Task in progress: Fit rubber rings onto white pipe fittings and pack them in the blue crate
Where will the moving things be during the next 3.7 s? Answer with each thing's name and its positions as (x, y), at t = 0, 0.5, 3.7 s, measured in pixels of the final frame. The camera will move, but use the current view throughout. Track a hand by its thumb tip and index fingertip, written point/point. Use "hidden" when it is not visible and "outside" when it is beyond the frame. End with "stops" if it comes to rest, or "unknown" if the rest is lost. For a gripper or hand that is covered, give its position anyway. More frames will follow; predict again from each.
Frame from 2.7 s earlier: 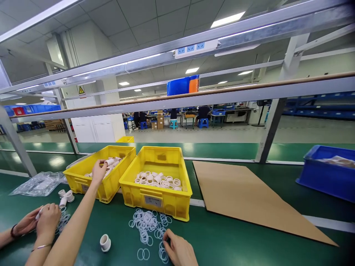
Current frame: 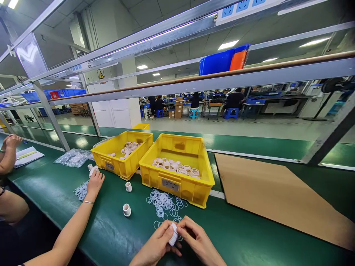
left hand: (174, 226)/(180, 230) (171, 223)/(176, 231) (129, 142)/(127, 143)
right hand: (178, 227)/(178, 236) (178, 226)/(177, 235) (190, 214)/(189, 213)

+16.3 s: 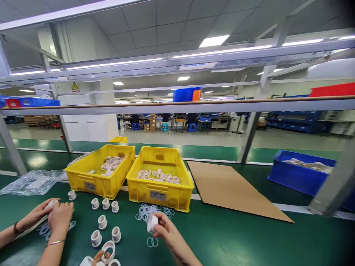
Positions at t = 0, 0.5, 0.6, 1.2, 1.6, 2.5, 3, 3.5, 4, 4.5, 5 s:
bunch of white plastic ring nuts: (101, 259) outside outside outside outside outside outside outside outside outside outside
white plastic ring nut: (152, 225) (137, 228) (129, 232) (129, 248) (130, 258) stops
white plastic ring nut: hidden hidden hidden hidden (106, 242) (114, 261) outside stops
white plastic ring nut: hidden hidden hidden hidden hidden outside (101, 229) (112, 253) (113, 251) (115, 248) (115, 248)
white pipe fitting: (103, 222) (103, 222) (103, 222) (103, 222) (103, 222) (103, 222) (101, 227) (112, 247) (113, 245) stops
white plastic ring nut: hidden hidden hidden hidden hidden hidden hidden hidden hidden (121, 228) (114, 205)
left hand: (62, 202)/(59, 186) (57, 210)/(61, 206) (66, 224)/(70, 219) outside/(105, 254) outside outside outside outside (92, 255)/(105, 249) (86, 262)/(90, 262) (90, 249)/(93, 250)
right hand: (155, 225)/(152, 216) (138, 229)/(137, 223) (128, 234)/(129, 226) (117, 257)/(115, 247) (105, 251)/(103, 242) outside (101, 234)/(100, 225) (105, 255)/(106, 244) outside (121, 229)/(114, 222) (114, 210)/(115, 208)

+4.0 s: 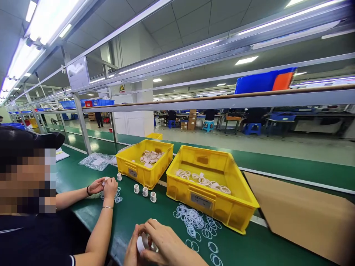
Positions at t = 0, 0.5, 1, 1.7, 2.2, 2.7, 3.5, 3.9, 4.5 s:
bunch of white plastic ring nuts: (143, 244) (131, 239) (138, 244) (133, 239) hidden hidden (135, 232) (138, 222) hidden
white plastic ring nut: hidden (164, 213) (153, 192) (169, 224) stops
white pipe fitting: (153, 197) (153, 197) (153, 196) (169, 219) stops
white plastic ring nut: hidden hidden hidden hidden hidden (158, 238) (159, 194) (159, 204) (164, 210)
white pipe fitting: (145, 191) (145, 191) (145, 191) (145, 191) (145, 191) (145, 191) (145, 191) (160, 200) (169, 205)
left hand: (139, 224)/(148, 224) (135, 227)/(136, 228) (136, 219)/(138, 220) (126, 173)/(129, 175) unknown
right hand: (145, 255)/(141, 238) (165, 213)/(158, 205) (154, 196)/(154, 194) (164, 222)/(163, 220) (157, 265)/(151, 230) (161, 251)/(157, 236) (158, 197)/(159, 194) (158, 202)/(159, 205) (166, 208)/(166, 212)

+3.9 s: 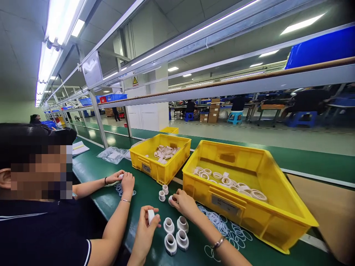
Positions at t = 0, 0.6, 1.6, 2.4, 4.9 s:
white plastic ring nut: (172, 201) (179, 209) (184, 201) (199, 260) hidden
white pipe fitting: (173, 199) (183, 206) (193, 200) (209, 263) hidden
white plastic ring nut: hidden (155, 189) (162, 196) (159, 199) hidden
left hand: (135, 177)/(133, 182) (150, 181)/(145, 184) (164, 194)/(163, 198) (165, 197)/(162, 198) unknown
right hand: (171, 199)/(173, 203) (181, 207)/(180, 211) (186, 200)/(187, 203) outside unknown

